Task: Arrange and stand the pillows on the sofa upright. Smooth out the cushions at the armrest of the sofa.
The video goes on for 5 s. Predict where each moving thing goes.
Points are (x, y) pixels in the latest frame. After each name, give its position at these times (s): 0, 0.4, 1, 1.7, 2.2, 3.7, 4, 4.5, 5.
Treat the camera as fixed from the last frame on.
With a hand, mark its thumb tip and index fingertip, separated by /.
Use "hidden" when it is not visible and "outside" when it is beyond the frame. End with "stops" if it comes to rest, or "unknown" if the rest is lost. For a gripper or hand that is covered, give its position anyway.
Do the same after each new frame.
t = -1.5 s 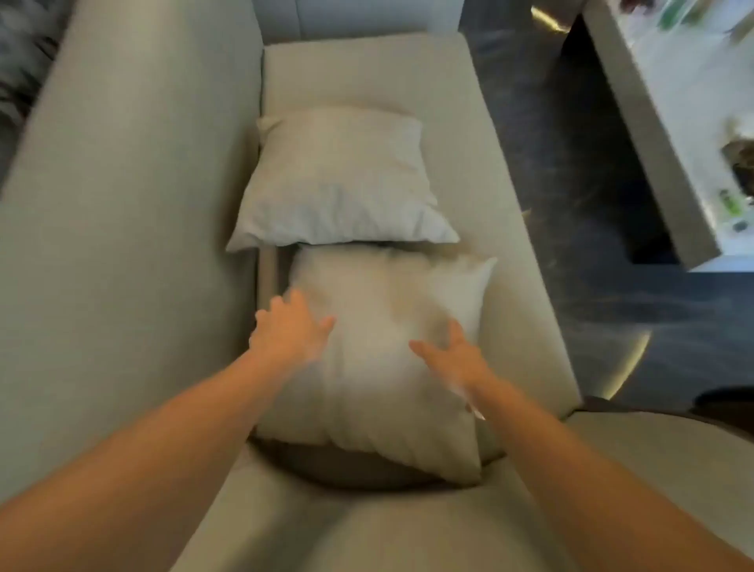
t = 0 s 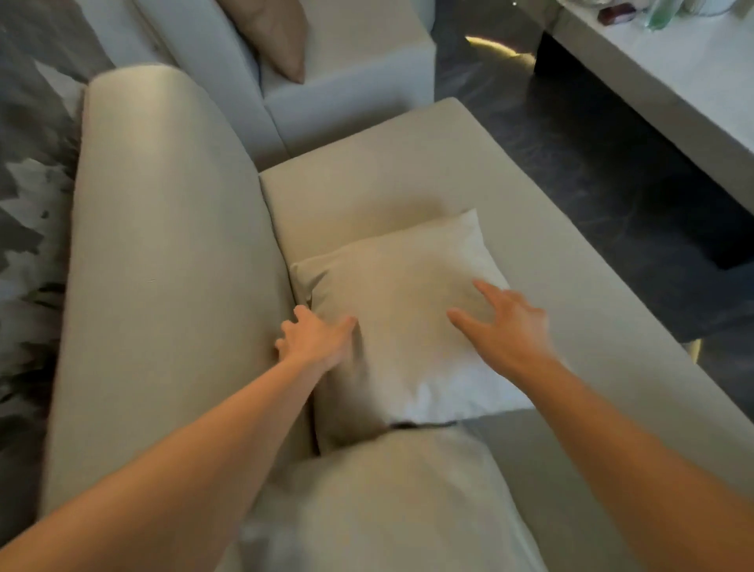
light grey square pillow: (406, 324) (413, 323) (306, 207) (255, 114) stops
cream curved sofa section: (377, 377) (377, 377) (377, 377) (377, 377) (497, 393) (429, 272) (419, 270) (420, 288) (408, 294)
left hand: (351, 314)/(299, 316) (361, 263)/(326, 255) (249, 195)/(224, 164) outside unknown
right hand: (449, 308)/(473, 280) (422, 260)/(460, 245) (278, 177)/(300, 169) outside unknown

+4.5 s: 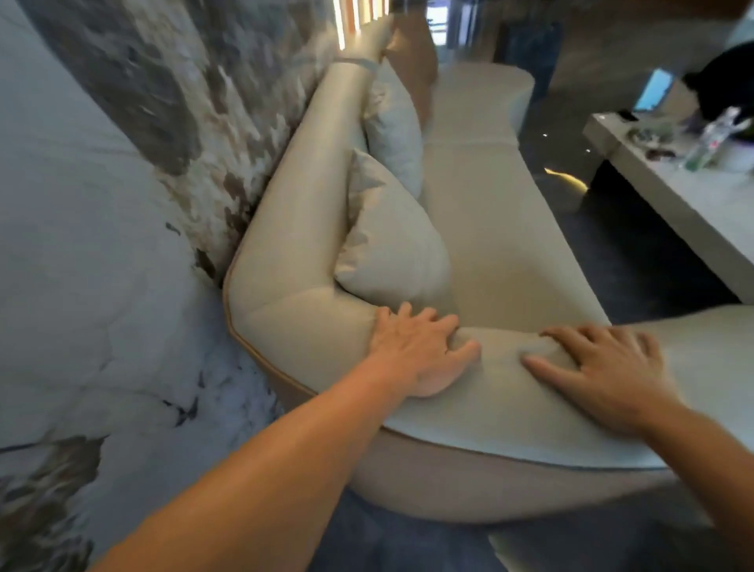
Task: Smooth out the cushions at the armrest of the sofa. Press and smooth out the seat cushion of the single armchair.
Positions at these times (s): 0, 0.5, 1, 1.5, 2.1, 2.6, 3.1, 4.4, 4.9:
cream curved sofa section: (465, 289) (455, 290) (448, 296) stops
left hand: (473, 341)/(448, 338) (445, 346)/(428, 343) outside unknown
right hand: (530, 357)/(539, 333) (507, 362)/(522, 344) outside unknown

